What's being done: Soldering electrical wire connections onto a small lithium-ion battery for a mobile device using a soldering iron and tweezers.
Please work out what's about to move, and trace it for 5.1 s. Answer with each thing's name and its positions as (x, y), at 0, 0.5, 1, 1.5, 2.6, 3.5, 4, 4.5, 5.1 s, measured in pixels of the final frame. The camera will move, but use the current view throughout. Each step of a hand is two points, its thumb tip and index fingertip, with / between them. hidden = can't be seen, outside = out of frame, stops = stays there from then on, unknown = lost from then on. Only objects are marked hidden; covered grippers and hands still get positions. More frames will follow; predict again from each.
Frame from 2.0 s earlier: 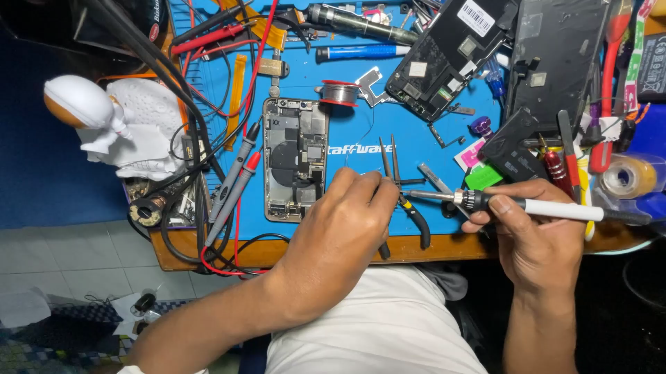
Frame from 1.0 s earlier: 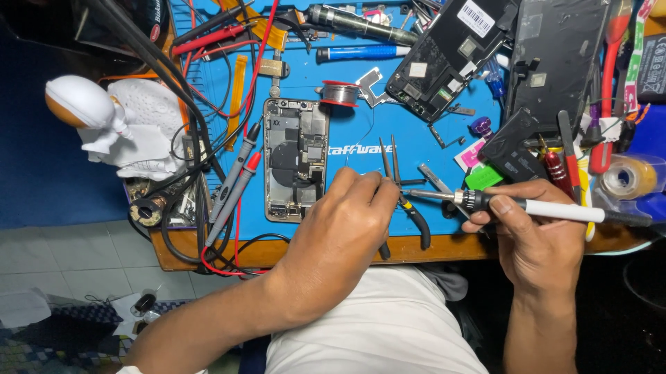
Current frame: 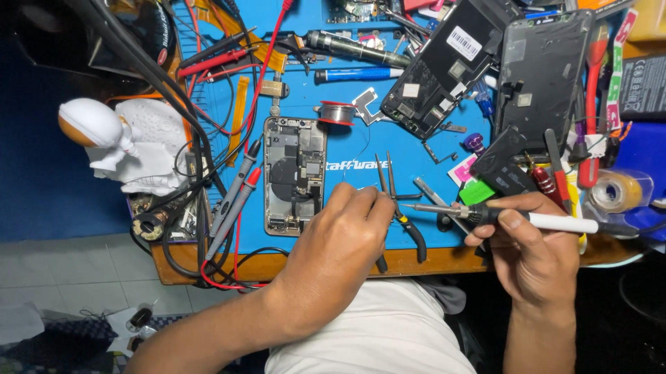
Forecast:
black and white soldering iron: (499, 216) (503, 212) (503, 212) (507, 214) (598, 209) outside outside outside outside
black L-shaped phone battery: hidden hidden hidden hidden (379, 271) (330, 228) (329, 206) (338, 212) (334, 210)
left hand: (341, 236)/(381, 218) (355, 235)/(380, 221) (364, 234)/(379, 226) (369, 241)/(385, 219) (395, 310)/(406, 291) (349, 230)/(328, 201) (341, 207)/(322, 177) (350, 211)/(333, 180) (345, 209)/(328, 180)
right hand: (506, 212)/(494, 206) (510, 211)/(504, 200) (509, 210)/(502, 201) (510, 212)/(501, 201) (611, 222)/(609, 200) outside outside outside outside

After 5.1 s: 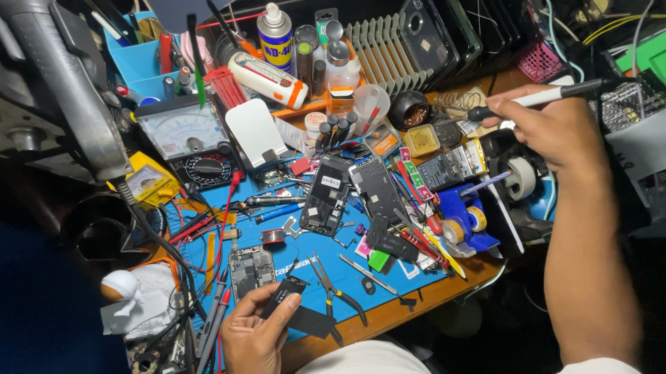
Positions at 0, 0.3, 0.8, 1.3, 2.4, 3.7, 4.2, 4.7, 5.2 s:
black and white soldering iron: (510, 105) (489, 106) (459, 107) (553, 110) (443, 130) stops
black L-shaped phone battery: (288, 301) (287, 301) (287, 299) (302, 294) (320, 300) (325, 320) (326, 325) (329, 317) (320, 310)
left hand: (294, 297)/(281, 283) (293, 298)/(278, 283) (293, 296)/(280, 282) (308, 287)/(299, 276) (326, 293)/(317, 278) (331, 316)/(326, 305) (340, 316)/(334, 310) (345, 312)/(340, 299) (335, 303)/(326, 292)
right hand: (492, 103)/(488, 105) (465, 111)/(460, 100) (440, 113)/(436, 101) (548, 96)/(545, 99) (533, 174)/(530, 158) (350, 296)/(349, 295) (355, 300)/(353, 298) (354, 295)/(349, 289) (355, 289)/(346, 284)

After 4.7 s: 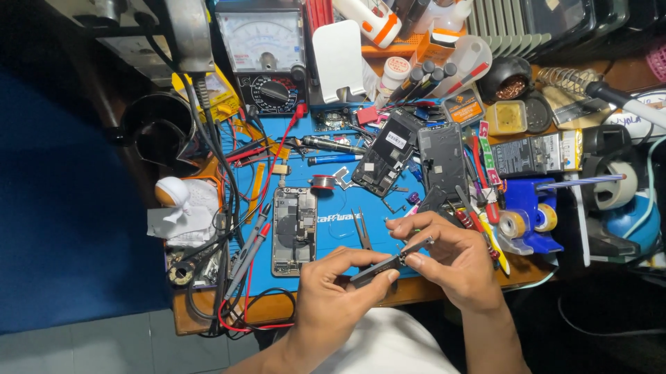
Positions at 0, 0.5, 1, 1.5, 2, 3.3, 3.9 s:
black L-shaped phone battery: (376, 272) (364, 263) (363, 261) (364, 261) (363, 265) (369, 263) (368, 258)
left hand: (393, 272)/(391, 258) (380, 260)/(371, 247) (380, 258)/(372, 248) (381, 259)/(373, 249) (382, 261)/(378, 251) (386, 265)/(381, 249) (385, 258)/(382, 250)
right hand: (409, 258)/(405, 250) (407, 252)/(398, 245) (397, 253)/(395, 252) (395, 256)/(396, 252) (394, 260)/(396, 254) (401, 258)/(399, 254) (397, 255)/(400, 256)

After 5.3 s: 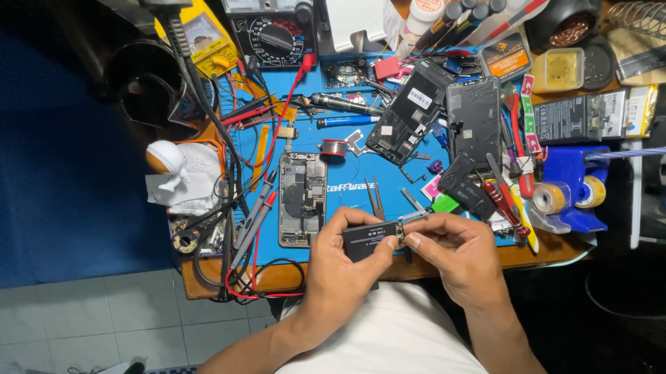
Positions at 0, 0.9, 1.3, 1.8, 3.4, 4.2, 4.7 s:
black L-shaped phone battery: (369, 240) (368, 243) (370, 242) (370, 242) (367, 236) (357, 222) (360, 219)
left hand: (393, 241)/(380, 231) (392, 243)/(375, 231) (387, 237)/(376, 231) (389, 238)/(376, 231) (384, 231)/(371, 225) (366, 216)/(358, 204) (369, 215)/(360, 198)
right hand: (409, 238)/(408, 228) (410, 242)/(407, 227) (405, 239)/(402, 227) (404, 239)/(403, 231) (399, 230)/(396, 228) outside unknown

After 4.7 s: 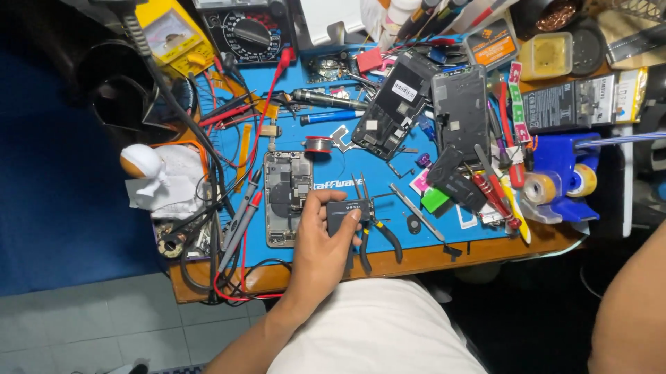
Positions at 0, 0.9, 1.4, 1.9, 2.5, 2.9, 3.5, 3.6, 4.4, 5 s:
black and white soldering iron: outside outside outside (553, 140) (447, 217) (452, 214) (461, 206) (455, 204) (458, 216) (455, 221)

